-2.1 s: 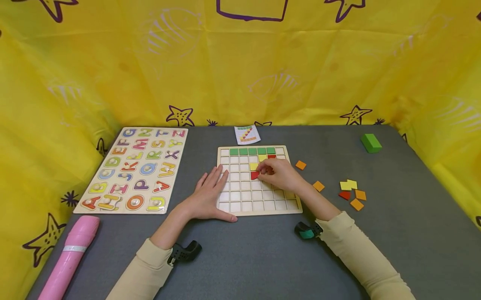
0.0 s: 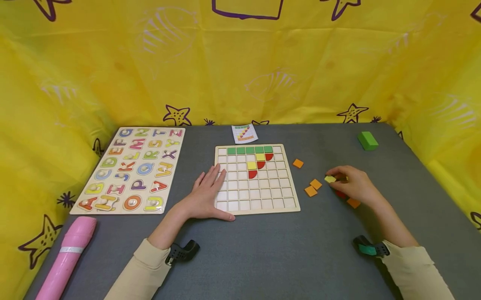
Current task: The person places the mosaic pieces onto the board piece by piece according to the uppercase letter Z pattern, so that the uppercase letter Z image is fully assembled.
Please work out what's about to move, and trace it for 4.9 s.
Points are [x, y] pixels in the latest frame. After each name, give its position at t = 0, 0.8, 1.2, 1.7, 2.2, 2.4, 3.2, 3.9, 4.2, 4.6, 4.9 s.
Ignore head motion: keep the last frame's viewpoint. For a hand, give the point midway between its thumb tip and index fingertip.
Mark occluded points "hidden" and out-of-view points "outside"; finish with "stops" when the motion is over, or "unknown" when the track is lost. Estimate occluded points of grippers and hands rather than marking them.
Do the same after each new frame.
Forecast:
yellow square tile: [330, 178] [291, 169] [264, 172] [244, 175] stops
red quarter-circle tile: [341, 194] [341, 194] [341, 194] [341, 194] [341, 194] [341, 194] [334, 189] [328, 185] [319, 180] stops
right hand: [328, 180] [290, 170] [263, 174] [244, 178] [244, 175] [247, 175] [315, 188] [328, 188] [317, 182] stops

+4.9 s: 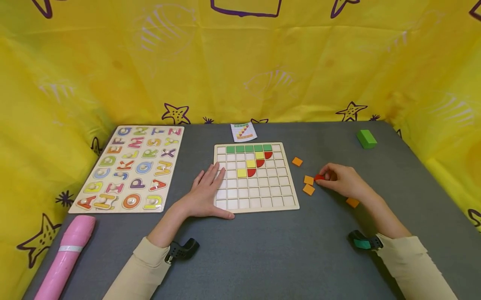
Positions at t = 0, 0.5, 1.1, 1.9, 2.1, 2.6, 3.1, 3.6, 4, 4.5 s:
red quarter-circle tile: [319, 178] [308, 168] [257, 177] [242, 182] stops
yellow square tile: [349, 178] [349, 178] [349, 178] [349, 178] [349, 178] [349, 178] [340, 177] [331, 176] [325, 178] [318, 175]
right hand: [318, 180] [305, 172] [255, 180] [240, 182] [241, 180] [285, 170] [332, 173] [326, 174] [322, 178] [317, 176]

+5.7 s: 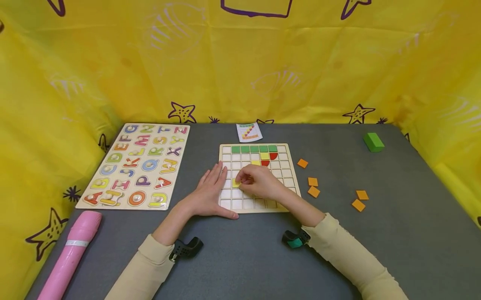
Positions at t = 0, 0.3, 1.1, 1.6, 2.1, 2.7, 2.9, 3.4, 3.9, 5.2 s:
orange square tile: hidden hidden [302, 163] [301, 161] [268, 173] [239, 194] stops
orange square tile: [313, 182] [313, 182] [313, 182] [313, 182] [313, 182] [313, 182] [313, 182] [313, 182] [313, 182] [301, 175]
right hand: [236, 185] [242, 181] [302, 164] [300, 164] [268, 177] [238, 197] [236, 196] [237, 196] [261, 191] [298, 178]

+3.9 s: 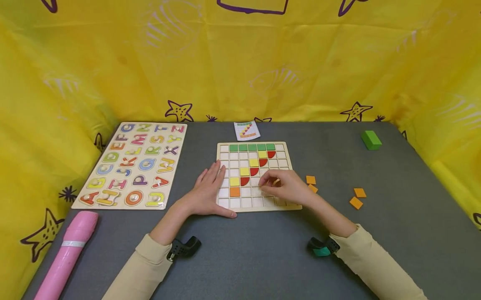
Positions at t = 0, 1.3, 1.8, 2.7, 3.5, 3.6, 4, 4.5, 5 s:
orange square tile: [310, 179] [299, 174] [267, 185] [247, 191] stops
right hand: [259, 190] [296, 176] [264, 188] [244, 193] [264, 191] [270, 191] [291, 190] [306, 189] [303, 186]

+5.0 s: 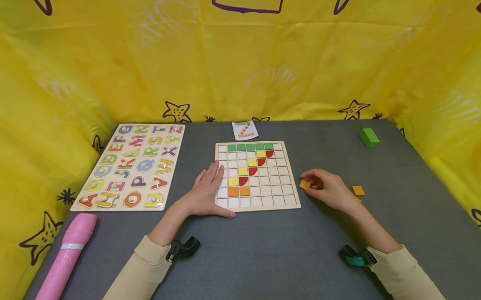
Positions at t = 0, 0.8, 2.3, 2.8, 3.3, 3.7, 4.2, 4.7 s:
orange square tile: [305, 184] [262, 189] [256, 191] stops
orange square tile: [358, 190] [358, 190] [358, 190] [357, 190] [341, 185] [321, 183] [314, 180] [285, 182]
right hand: [301, 185] [259, 191] [307, 186] [347, 186] [337, 186] [320, 184] [312, 182] [284, 184]

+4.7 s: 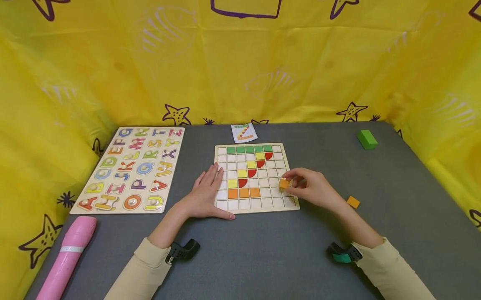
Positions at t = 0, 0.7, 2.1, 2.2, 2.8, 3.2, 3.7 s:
orange square tile: [284, 183] [266, 191] stops
orange square tile: [353, 202] [353, 202] hidden hidden [317, 193] [310, 192] [298, 190]
right hand: [283, 186] [264, 194] [336, 193] [342, 197] [316, 195] [308, 193] [294, 190]

